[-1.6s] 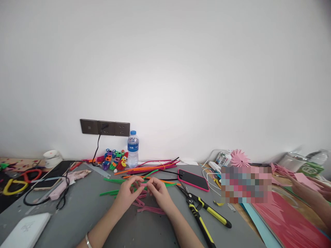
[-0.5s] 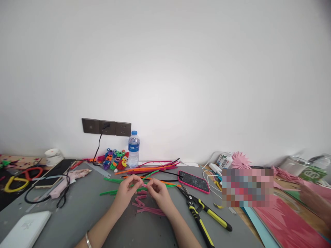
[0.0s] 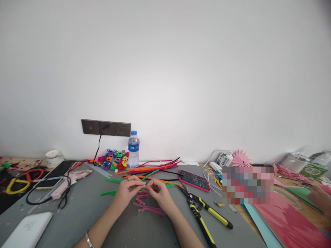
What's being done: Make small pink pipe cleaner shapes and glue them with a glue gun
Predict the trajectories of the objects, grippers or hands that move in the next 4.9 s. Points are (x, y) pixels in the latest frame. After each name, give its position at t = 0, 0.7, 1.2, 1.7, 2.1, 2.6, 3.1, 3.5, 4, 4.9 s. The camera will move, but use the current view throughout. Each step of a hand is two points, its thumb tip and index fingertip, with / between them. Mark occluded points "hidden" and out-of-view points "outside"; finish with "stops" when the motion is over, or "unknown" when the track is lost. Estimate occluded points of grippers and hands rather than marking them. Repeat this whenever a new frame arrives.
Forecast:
small folded pink pipe cleaner: (145, 185) (146, 185) (146, 187) (145, 185) (145, 187) (145, 188) (146, 185) (145, 187) (133, 177) (140, 185)
left hand: (143, 185)/(146, 186) (142, 185)/(146, 187) (143, 186)/(145, 189) (144, 186)/(144, 187) (143, 187)/(144, 192) (140, 189)/(142, 194) (145, 186)/(145, 191) (144, 186)/(144, 190) (136, 178)/(134, 183) (141, 183)/(137, 195)
right hand: (145, 186)/(149, 191) (147, 185)/(147, 187) (145, 187)/(148, 190) (147, 184)/(148, 189) (146, 186)/(147, 189) (145, 187)/(148, 189) (146, 186)/(148, 186) (146, 186)/(147, 190) (144, 191)/(147, 196) (143, 204)/(150, 206)

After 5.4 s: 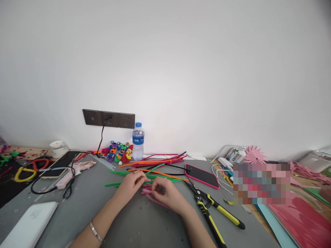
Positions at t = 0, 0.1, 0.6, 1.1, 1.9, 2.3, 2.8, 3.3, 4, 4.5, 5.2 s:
small folded pink pipe cleaner: (144, 178) (145, 178) (148, 181) (149, 183) (142, 170) (129, 160) (141, 168) (151, 179) (152, 182) (152, 185) (154, 193)
pink pipe cleaner: (154, 199) (154, 187) (155, 183) (154, 185) (151, 160) (135, 145) (151, 158) (166, 176) (166, 177) (165, 179) (162, 181)
pink pipe cleaner: (153, 196) (153, 189) (154, 184) (154, 187) (150, 181) (171, 169) (160, 180) hidden hidden hidden hidden
left hand: (146, 177)/(147, 183) (146, 177)/(147, 180) (149, 182)/(150, 182) (150, 183)/(149, 186) (141, 169)/(141, 170) (129, 160)/(128, 160) (141, 168)/(141, 168) (150, 181)/(150, 179) (151, 184)/(151, 183) (152, 183)/(152, 185) (156, 191)/(152, 192)
right hand: (153, 192)/(153, 194) (154, 185)/(154, 188) (155, 182)/(153, 184) (153, 184)/(153, 187) (151, 188)/(149, 182) (168, 169)/(164, 175) (164, 169)/(165, 177) (155, 179)/(156, 180) (154, 181)/(156, 182) (154, 183)/(155, 184) (155, 192)/(156, 195)

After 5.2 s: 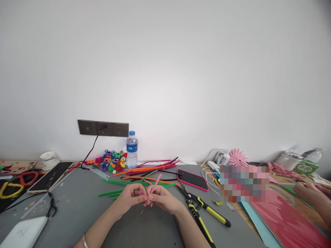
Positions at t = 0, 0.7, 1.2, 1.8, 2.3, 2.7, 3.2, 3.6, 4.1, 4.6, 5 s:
small folded pink pipe cleaner: (147, 198) (143, 206) (141, 205) stops
pink pipe cleaner: (155, 186) (152, 178) (156, 187) (152, 182) (152, 182) (152, 182) (153, 184) (154, 185) (156, 179) (164, 174) (161, 175)
left hand: (149, 197)/(145, 198) (147, 205)/(147, 201) (145, 185)/(143, 191) (149, 196)/(144, 203) (147, 194)/(142, 200) (148, 195)/(145, 200) (142, 187)/(143, 189) (144, 188)/(142, 189) (124, 171)/(125, 176) (118, 168)/(118, 179) (124, 169)/(123, 176)
right hand: (148, 197)/(149, 200) (154, 179)/(156, 183) (145, 190)/(147, 192) (148, 188)/(148, 188) (148, 189)/(149, 184) (148, 188)/(148, 188) (147, 185)/(150, 186) (147, 187)/(149, 188) (153, 178)/(155, 180) (162, 173)/(163, 175) (160, 174)/(161, 177)

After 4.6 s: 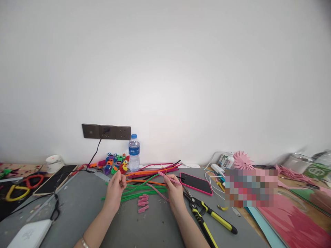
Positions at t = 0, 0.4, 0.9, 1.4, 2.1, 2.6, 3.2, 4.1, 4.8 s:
pink pipe cleaner: (167, 178) (163, 179) (159, 181) (155, 186) (154, 189) (151, 188) (146, 189) (150, 190) (147, 200)
left hand: (121, 171)/(121, 182) (126, 172)/(126, 179) (129, 174)/(129, 184) (143, 189)/(144, 182) (144, 189)/(143, 192) (145, 186)/(144, 185) (144, 184)/(143, 185) (150, 191)/(147, 197) (153, 208)/(152, 214)
right hand: (165, 176)/(166, 179) (162, 177)/(164, 180) (158, 180)/(159, 183) (152, 186)/(154, 188) (150, 189)/(152, 191) (150, 188)/(150, 190) (146, 192)/(148, 193) (152, 187)/(151, 188) (147, 202)/(144, 199)

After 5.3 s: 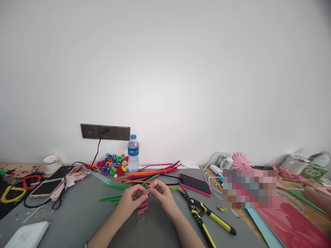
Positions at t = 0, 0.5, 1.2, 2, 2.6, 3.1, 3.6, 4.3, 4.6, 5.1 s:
pink pipe cleaner: (149, 190) (148, 190) (148, 190) (148, 189) (144, 192) (142, 189) stops
left hand: (148, 194)/(146, 196) (145, 190)/(145, 194) (145, 191)/(143, 198) (144, 189)/(143, 194) (145, 187)/(147, 191) (145, 189)/(148, 188) (143, 187)/(145, 183) (145, 192)/(144, 190) stops
right hand: (150, 188)/(152, 190) (150, 189)/(151, 190) (149, 189)/(150, 190) (151, 185)/(152, 191) (146, 193)/(148, 199) stops

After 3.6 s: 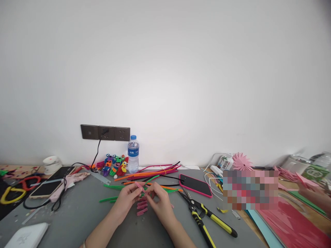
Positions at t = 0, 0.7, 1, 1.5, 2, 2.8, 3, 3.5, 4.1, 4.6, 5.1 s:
pink pipe cleaner: (142, 189) (142, 190) (143, 190) (143, 189) (144, 197) (145, 195) (146, 193) (146, 195) (147, 194) (146, 194) (144, 194)
left hand: (143, 188)/(145, 184) (145, 193)/(144, 191) (146, 192)/(144, 194) (146, 191)/(144, 193) (145, 201)/(142, 206) (144, 196)/(144, 203) (146, 198)/(146, 203) (144, 198)/(143, 207) (146, 195)/(145, 204) (144, 195)/(146, 201) (143, 194)/(143, 202)
right hand: (147, 193)/(147, 197) (146, 194)/(147, 198) (146, 194)/(147, 198) (146, 193)/(148, 198) (142, 203)/(146, 197) (143, 200)/(143, 190) (145, 197)/(144, 187) (146, 196)/(145, 193) (147, 191)/(148, 194) (148, 190)/(152, 197) (145, 193)/(148, 194)

